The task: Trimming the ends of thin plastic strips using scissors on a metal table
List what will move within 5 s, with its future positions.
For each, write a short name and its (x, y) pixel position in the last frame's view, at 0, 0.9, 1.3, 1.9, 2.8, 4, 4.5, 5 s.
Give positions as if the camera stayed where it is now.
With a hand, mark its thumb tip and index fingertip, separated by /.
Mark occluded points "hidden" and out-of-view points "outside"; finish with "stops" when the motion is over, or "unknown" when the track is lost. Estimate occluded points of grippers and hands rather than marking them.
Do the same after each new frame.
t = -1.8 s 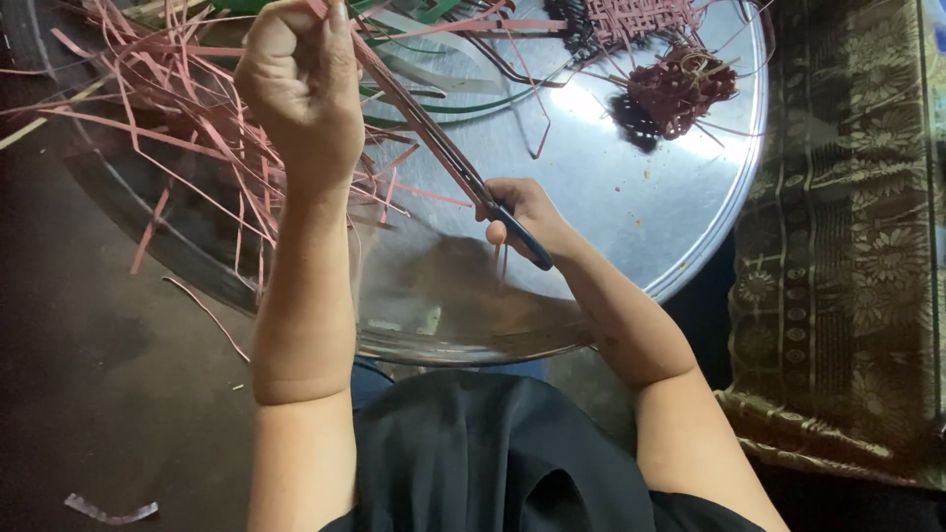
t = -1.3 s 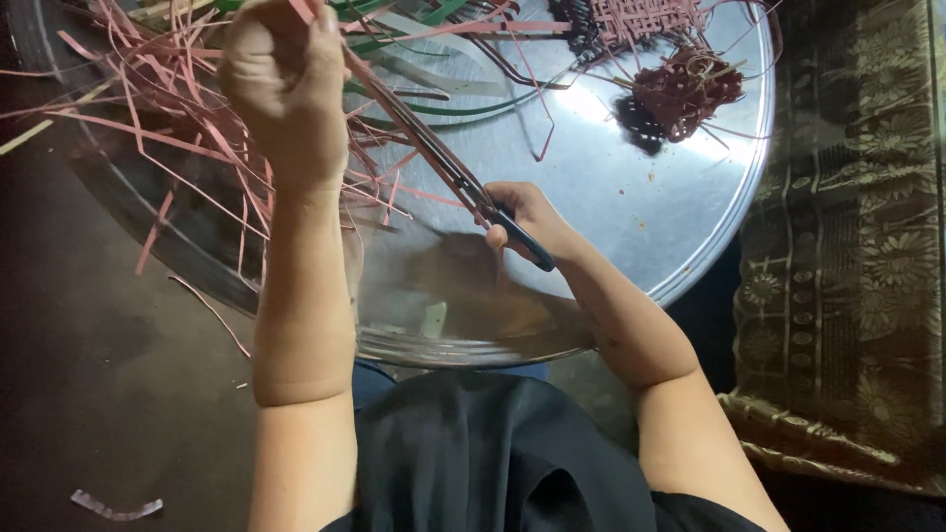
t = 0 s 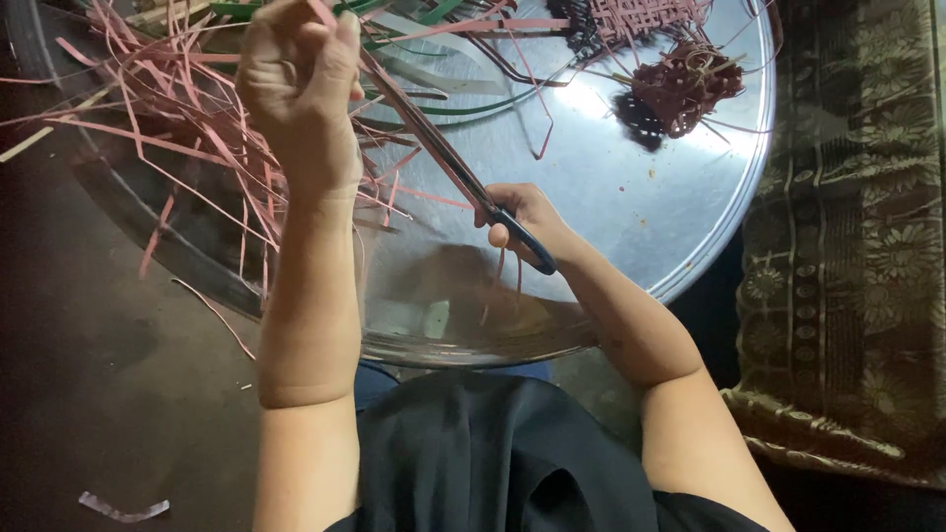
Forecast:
large scissors with dark blue handles: (473, 192) (482, 186) (474, 185) (470, 184) (468, 180) (469, 174) (499, 160) (666, 85)
pink plastic strip: (420, 123) (457, 148) (457, 153) (453, 165) (461, 157) (466, 173) (365, 129) (180, 48)
left hand: (345, 18)/(333, 26) (381, 37)/(366, 12) (363, 31)/(356, 4) (349, 36)/outside (393, 66)/(393, 26) (408, 74)/(415, 43) unknown
right hand: (499, 232)/(485, 229) (520, 226)/(483, 221) (518, 232)/(485, 230) (512, 234)/(481, 234) (523, 233)/(479, 233) (508, 228)/(481, 230) (537, 205)/(498, 179) (670, 112)/(622, 92)

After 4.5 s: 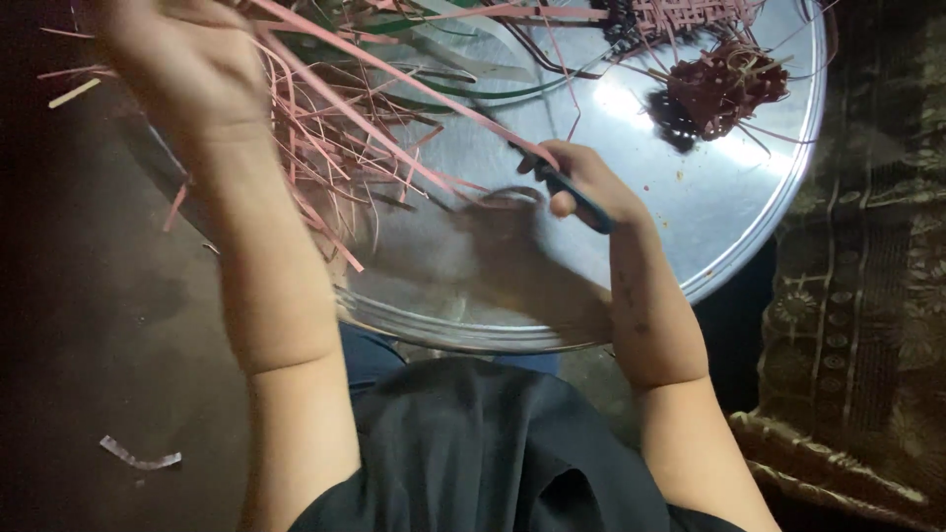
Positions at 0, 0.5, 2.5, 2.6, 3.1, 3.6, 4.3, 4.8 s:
large scissors with dark blue handles: (525, 152) (704, 87) (637, 82) (601, 90) (612, 93) (526, 136) (499, 153) (501, 156)
pink plastic strip: (392, 107) (222, 12) hidden hidden hidden hidden hidden hidden
pink plastic strip: (535, 12) hidden hidden (487, 60) (544, 55) (429, 21) (421, 1) (421, 3)
right hand: (558, 199)/(523, 172) (705, 115)/(658, 92) (608, 125)/(609, 88) (570, 141)/(575, 107) (559, 127)/(580, 114) (538, 186)/(514, 152) (527, 215)/(490, 180) (534, 217)/(492, 184)

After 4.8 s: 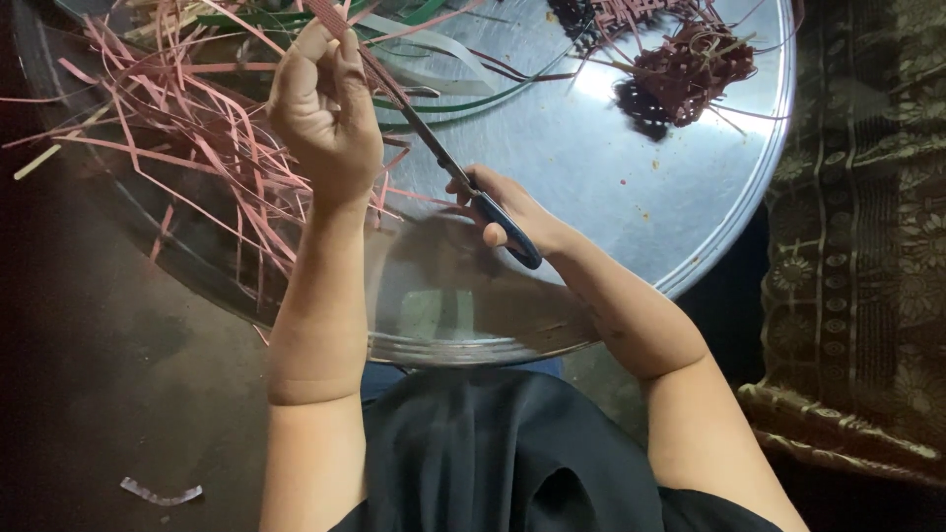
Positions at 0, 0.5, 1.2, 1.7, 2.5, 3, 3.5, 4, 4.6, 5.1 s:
pink plastic strip: (343, 33) (342, 32) (333, 34) (340, 44) (338, 46) (304, 61) (365, 74) (364, 78) (366, 84) (372, 95)
left hand: (345, 45)/(346, 38) (346, 47)/(354, 44) (333, 38)/(340, 23) (330, 35)/(352, 41) (323, 36)/(354, 49) (244, 23)/(256, 26) (339, 37)/(347, 60) (330, 38)/(340, 71) (318, 40)/(328, 63) (308, 33)/(328, 62)
right hand: (492, 232)/(453, 198) (497, 229)/(457, 201) (486, 227)/(461, 215) (481, 228)/(466, 211) (473, 232)/(470, 212) (471, 239)/(467, 217) (503, 231)/(465, 218) (485, 233)/(468, 220) (469, 231)/(476, 219) (488, 229)/(471, 220)

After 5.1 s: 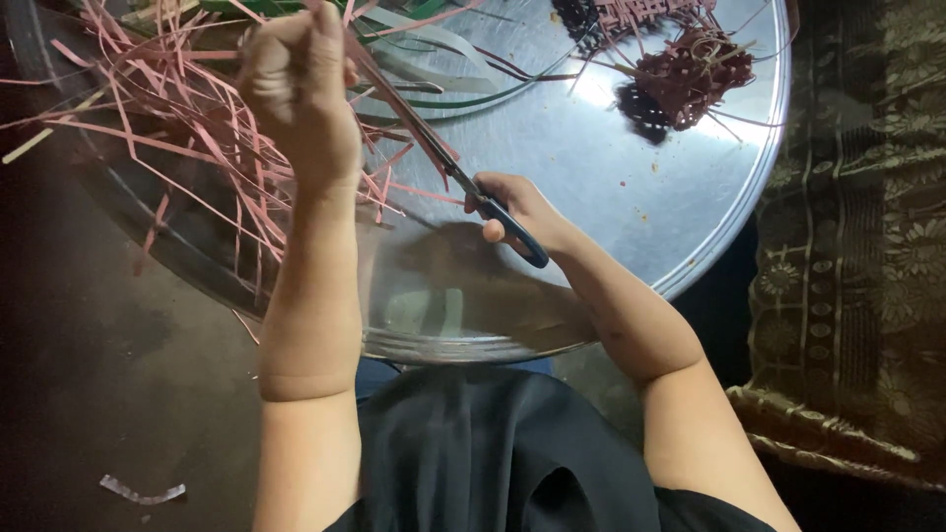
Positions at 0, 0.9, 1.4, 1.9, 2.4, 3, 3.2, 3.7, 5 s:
pink plastic strip: (381, 83) (376, 85) (346, 90) (389, 97) (380, 93) (388, 97) (398, 94) (389, 95) (406, 109)
left hand: (320, 16)/(338, 47) (325, 19)/(339, 51) (232, 3)/(248, 21) (315, 11)/(326, 40) (302, 14)/(311, 34) (299, 8)/(309, 31) (320, 10)/(330, 38) (308, 15)/(318, 37) (326, 15)/(328, 42)

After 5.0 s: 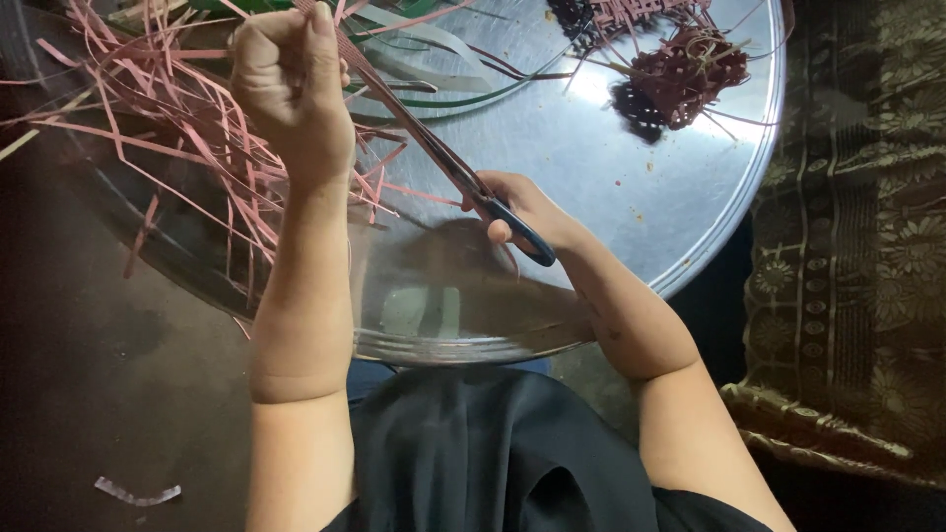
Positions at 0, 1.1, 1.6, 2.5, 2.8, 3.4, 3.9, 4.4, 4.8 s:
pink plastic strip: (399, 109) (382, 109) (392, 116) (396, 128) (381, 129) (411, 138) (402, 138) (421, 142) (445, 147)
left hand: (316, 15)/(319, 42) (281, 17)/(288, 35) (280, 10)/(290, 36) (278, 16)/(289, 46) (225, 3)/(230, 12) (294, 15)/(298, 39) (280, 14)/(283, 35) (303, 16)/(308, 14) (338, 22)/(341, 6)
right hand: (499, 226)/(470, 213) (485, 223)/(475, 220) (495, 224)/(470, 217) (483, 228)/(473, 225) (484, 231)/(475, 229) (491, 227)/(467, 222) (479, 230)/(469, 226) (495, 224)/(465, 219) (496, 221)/(468, 215)

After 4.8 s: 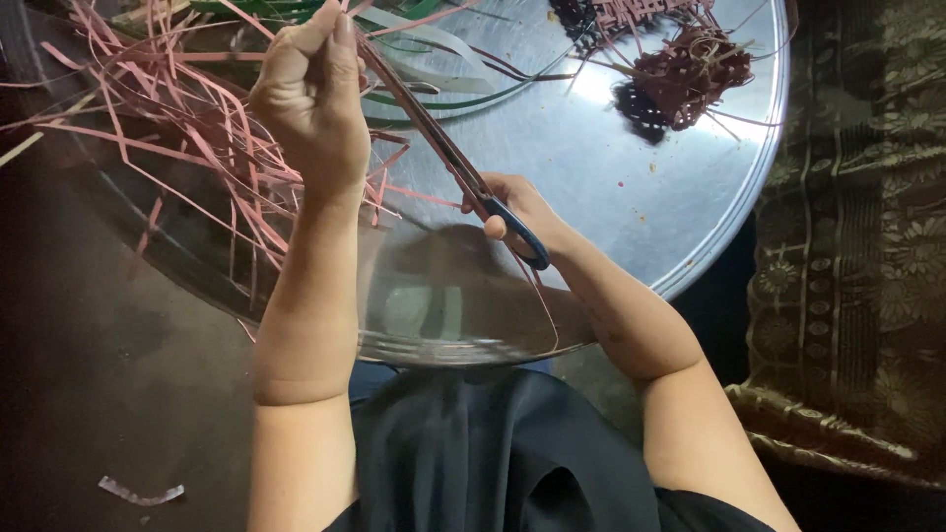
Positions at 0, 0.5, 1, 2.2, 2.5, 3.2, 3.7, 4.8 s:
large scissors with dark blue handles: (470, 180) (461, 178) (469, 169) (466, 166) (477, 165) (604, 67) (622, 60) (627, 64)
pink plastic strip: (446, 151) (440, 157) (459, 154) (467, 169) (371, 74) (281, 68) hidden hidden
left hand: (339, 26)/(342, 11) (327, 26)/(338, 19) (372, 46)/(368, 11) (386, 44)/(406, 30) outside (332, 91)/(325, 89) (460, 56)/(471, 44) unknown
right hand: (498, 223)/(470, 217) (484, 223)/(475, 220) (503, 214)/(473, 212) (502, 211)/(476, 216) (527, 204)/(486, 199) (642, 115)/(553, 115) (617, 82)/(581, 91) (607, 83)/(588, 96)

